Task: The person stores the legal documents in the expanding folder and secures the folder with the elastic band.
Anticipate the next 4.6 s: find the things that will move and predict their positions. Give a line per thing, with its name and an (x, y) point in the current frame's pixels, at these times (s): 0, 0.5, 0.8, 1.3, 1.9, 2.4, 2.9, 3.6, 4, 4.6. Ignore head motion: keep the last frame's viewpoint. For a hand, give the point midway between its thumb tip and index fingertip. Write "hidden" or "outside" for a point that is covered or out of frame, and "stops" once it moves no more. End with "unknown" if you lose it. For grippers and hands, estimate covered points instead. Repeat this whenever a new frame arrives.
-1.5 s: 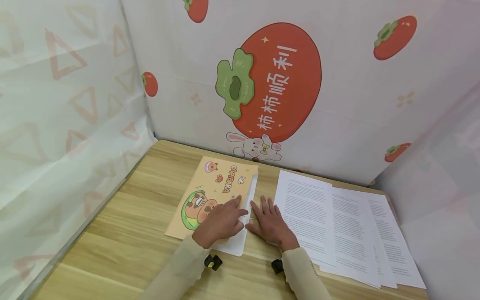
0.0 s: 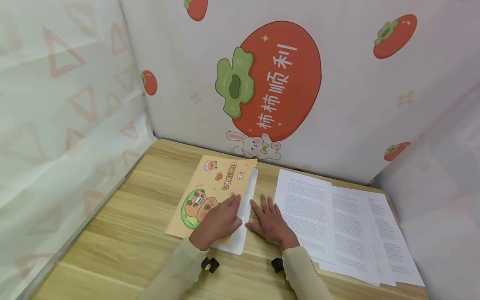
left hand: (239, 207) (234, 205) (231, 201) (226, 195) stops

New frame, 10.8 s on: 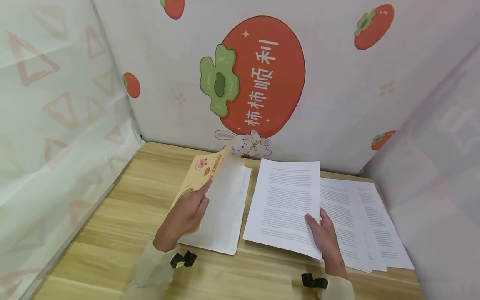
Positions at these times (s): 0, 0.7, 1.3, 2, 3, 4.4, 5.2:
white printed document sheet: (287, 205) (276, 202) (279, 206) (273, 206) (271, 206) (265, 206) (254, 207)
right hand: (311, 210) (299, 207) (301, 210) (296, 211) (294, 212) (288, 210) (273, 209)

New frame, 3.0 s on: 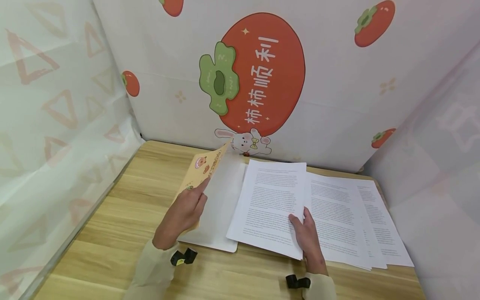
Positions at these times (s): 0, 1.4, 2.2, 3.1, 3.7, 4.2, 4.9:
white printed document sheet: (271, 205) (265, 205) (255, 206) (249, 204) (239, 206) (231, 205) (224, 205)
right hand: (294, 210) (288, 209) (273, 207) (269, 204) (259, 204) (252, 203) (245, 204)

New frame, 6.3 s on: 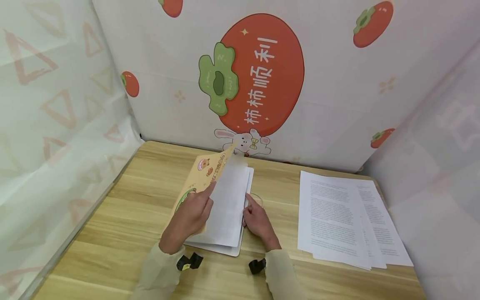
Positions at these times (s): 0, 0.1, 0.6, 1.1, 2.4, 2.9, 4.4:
right hand: (245, 202) (245, 202) (247, 203) (262, 206) (340, 205) (351, 207) (350, 211)

